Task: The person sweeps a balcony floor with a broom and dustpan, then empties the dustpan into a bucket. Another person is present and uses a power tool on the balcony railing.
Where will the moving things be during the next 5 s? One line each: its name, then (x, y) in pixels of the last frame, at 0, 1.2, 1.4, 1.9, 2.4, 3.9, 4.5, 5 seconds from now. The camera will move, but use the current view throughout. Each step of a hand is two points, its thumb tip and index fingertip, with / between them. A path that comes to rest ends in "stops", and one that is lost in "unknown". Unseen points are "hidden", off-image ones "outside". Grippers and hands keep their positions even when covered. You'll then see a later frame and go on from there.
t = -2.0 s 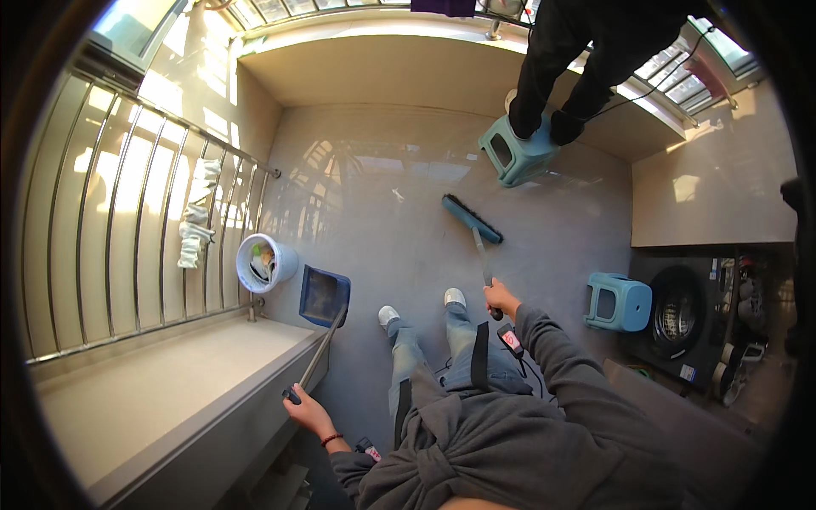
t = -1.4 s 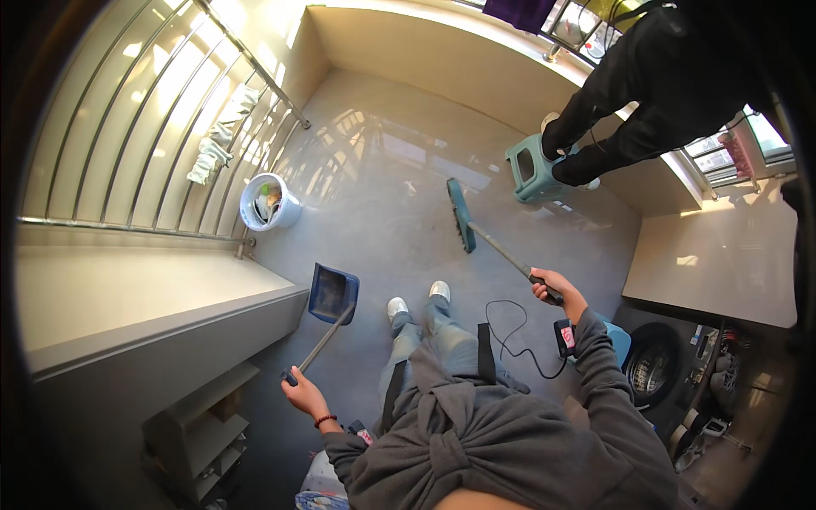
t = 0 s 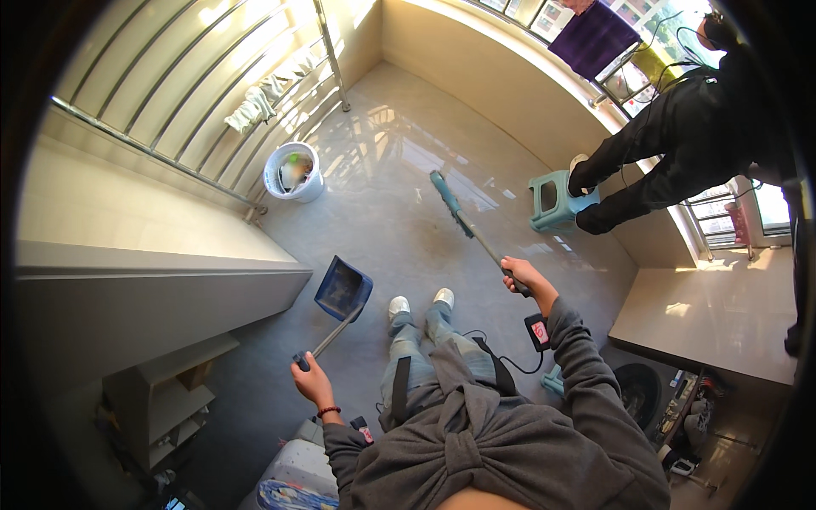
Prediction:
teal broom with gray handle: (454, 209) (460, 226) (490, 229) (520, 279) (483, 306) (544, 289) (537, 298) (534, 327)
blue long-handled dustpan: (344, 291) (374, 287) (394, 271) (412, 238) (388, 206) (402, 240) (393, 238) (392, 249)
left hand: (308, 354)/(303, 360) (330, 339)/(320, 344) (333, 314)/(321, 318) (339, 254)/(324, 255) (315, 214)/(304, 210) (332, 233)/(321, 229) (326, 238)/(315, 234) (319, 243)/(308, 239)
right hand: (502, 261)/(503, 258) (515, 300)/(509, 297) (526, 311)/(522, 306) (522, 348)/(520, 345) (475, 370)/(472, 372) (521, 382)/(518, 376) (518, 388)/(514, 384) (514, 424)/(527, 414)

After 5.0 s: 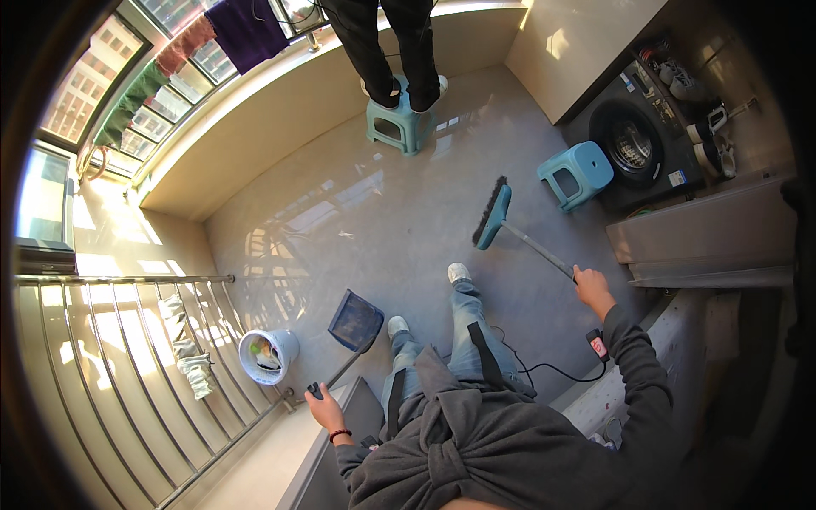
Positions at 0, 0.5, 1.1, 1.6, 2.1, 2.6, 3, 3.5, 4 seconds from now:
teal broom with gray handle: (496, 218) (493, 261) (510, 248) (497, 299) (442, 278) (408, 252) (417, 240) (399, 230) (370, 229)
blue long-handled dustpan: (356, 323) (363, 317) (348, 310) (327, 326) (334, 345) (338, 341) (329, 339) (332, 320) (338, 303)
left hand: (322, 384)/(316, 391) (326, 377)/(319, 383) (313, 372)/(306, 378) (306, 382)/(300, 387) (311, 394)/(306, 401) (317, 394)/(311, 399) (323, 391)/(317, 395) (329, 367)/(325, 363) (337, 353)/(335, 346)
right hand: (579, 285)/(577, 267) (582, 283)/(579, 281) (576, 318)/(579, 314) (525, 339)/(524, 345) (455, 318)/(458, 322) (470, 293)/(472, 297) (453, 279)/(457, 281) (431, 269)/(434, 271) (413, 297)/(418, 273)

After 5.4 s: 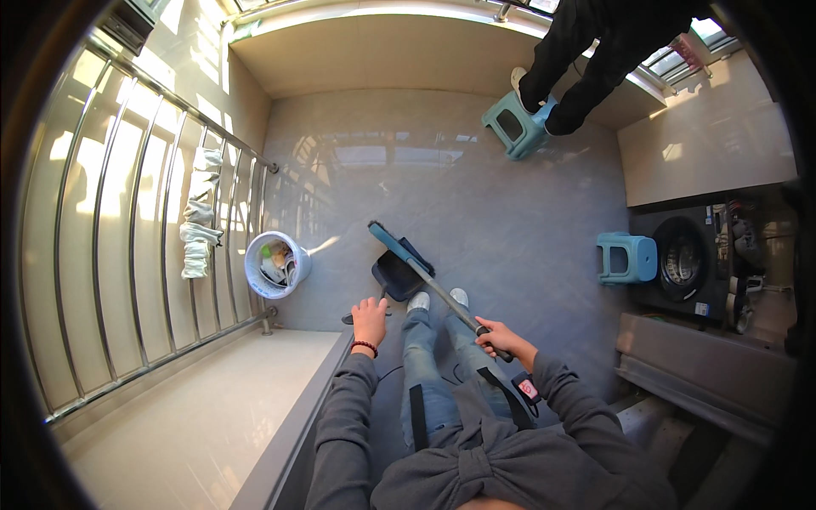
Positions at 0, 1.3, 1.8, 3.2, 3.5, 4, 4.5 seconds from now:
teal broom with gray handle: (404, 254) (362, 244) (450, 256) (482, 240) (439, 253) (435, 248) (416, 265)
blue long-handled dustpan: (399, 275) (370, 307) (389, 314) (426, 281) (418, 282) (411, 292) (395, 295)
left hand: (378, 315)/(383, 306) (364, 386)/(357, 381) (365, 390)/(357, 387) (385, 324)/(389, 317) (393, 322)/(396, 315) (379, 329)/(382, 323) (366, 335)/(369, 327)
right hand: (479, 342)/(476, 318) (461, 288)/(446, 274) (552, 303)/(537, 290) (488, 341)/(500, 324) (466, 359)/(475, 339) (492, 374)/(499, 352) (447, 362)/(455, 342)

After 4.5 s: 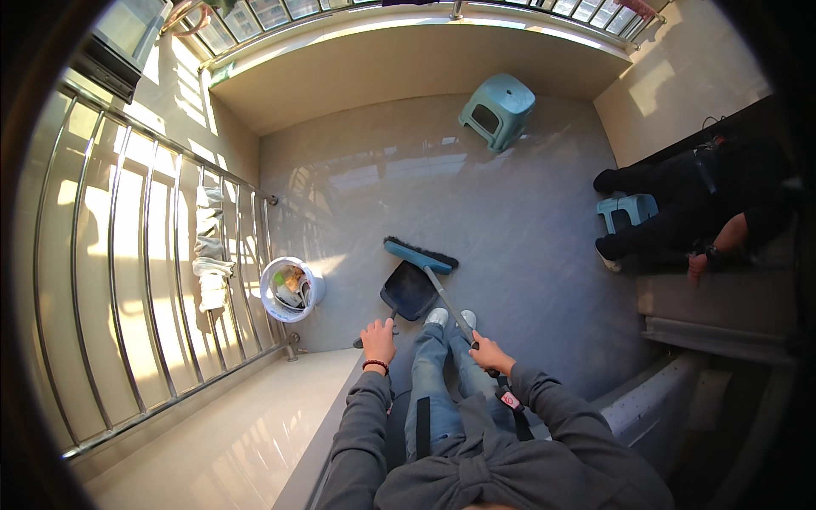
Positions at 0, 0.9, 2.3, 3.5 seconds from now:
teal broom with gray handle: (423, 260) (420, 258) (383, 275) (452, 168)
blue long-handled dustpan: (409, 292) (401, 299) (391, 312) (337, 270)
left hand: (387, 335)/(389, 327) (381, 352)/(380, 342) (394, 360)/(376, 353) (446, 353)/(453, 364)
right hand: (472, 348)/(475, 328) (469, 354)/(474, 334) (498, 340)/(495, 318) (498, 179)/(503, 179)

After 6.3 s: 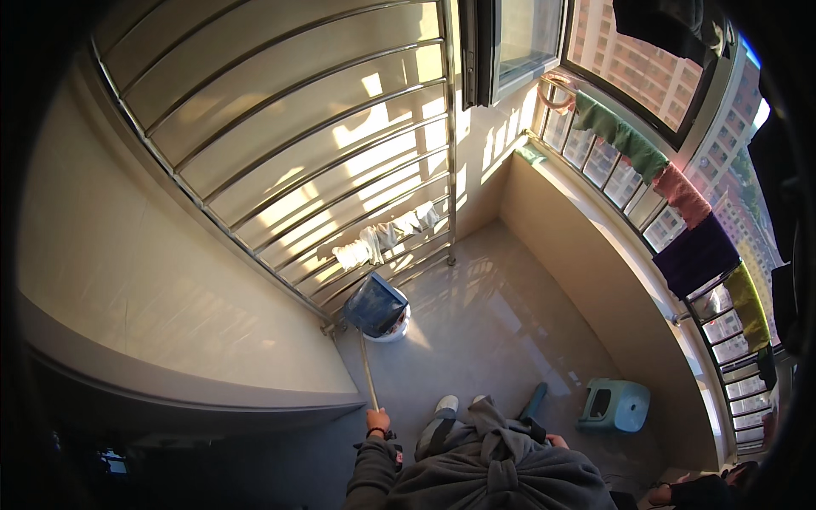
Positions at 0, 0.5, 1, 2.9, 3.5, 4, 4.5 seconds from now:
teal broom with gray handle: hidden hidden (534, 404) (496, 321) (487, 316) (480, 311) (492, 317)
blue long-handled dustpan: (375, 306) (379, 305) (379, 305) (387, 395) (387, 411) (394, 417) (378, 393)
left hand: (383, 408)/(373, 411) (383, 412)/(373, 414) (388, 417)/(378, 420) (432, 457)/(439, 459) (447, 458)/(458, 460) (460, 463)/(474, 465) (473, 476)/(486, 480)

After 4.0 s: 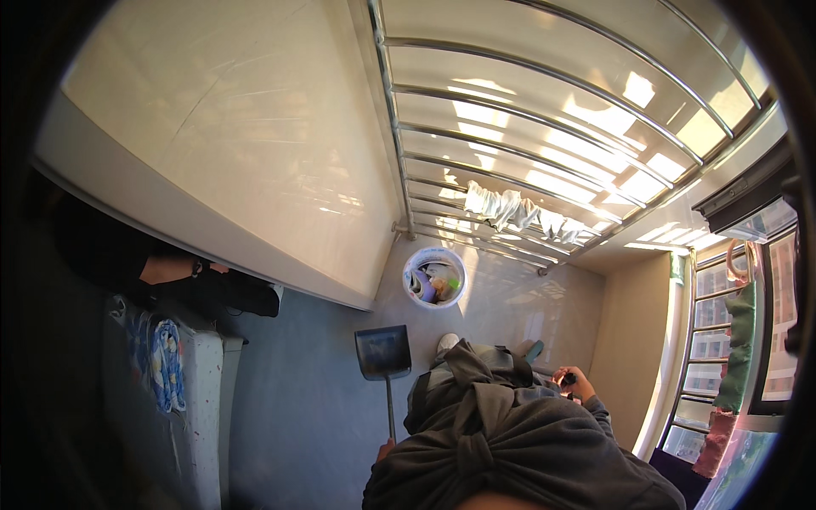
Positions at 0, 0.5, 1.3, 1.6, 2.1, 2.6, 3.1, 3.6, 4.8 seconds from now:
teal broom with gray handle: (532, 353) (533, 366) (539, 372) (538, 372) (535, 371) (532, 371) (531, 370) (530, 370) (522, 365)
blue long-handled dustpan: (384, 353) (392, 330) (450, 266) (462, 269) (458, 263) (453, 267) (453, 264) (442, 265) (374, 361)
left hand: (392, 435)/(399, 446) (392, 461)/(396, 471) (389, 389)/(378, 392) (397, 387)/(386, 388) (396, 383)/(387, 383) (398, 383)/(389, 383) (401, 388)/(392, 389) (398, 394)/(389, 396) (380, 431)/(380, 439)
right hand: (564, 368)/(569, 372) (561, 392)/(564, 397) (564, 417)/(557, 422) (560, 412)/(555, 420) (557, 411)/(550, 417) (556, 411)/(550, 417) (554, 409)/(548, 418) (554, 410)/(549, 417) (548, 405)/(548, 411)

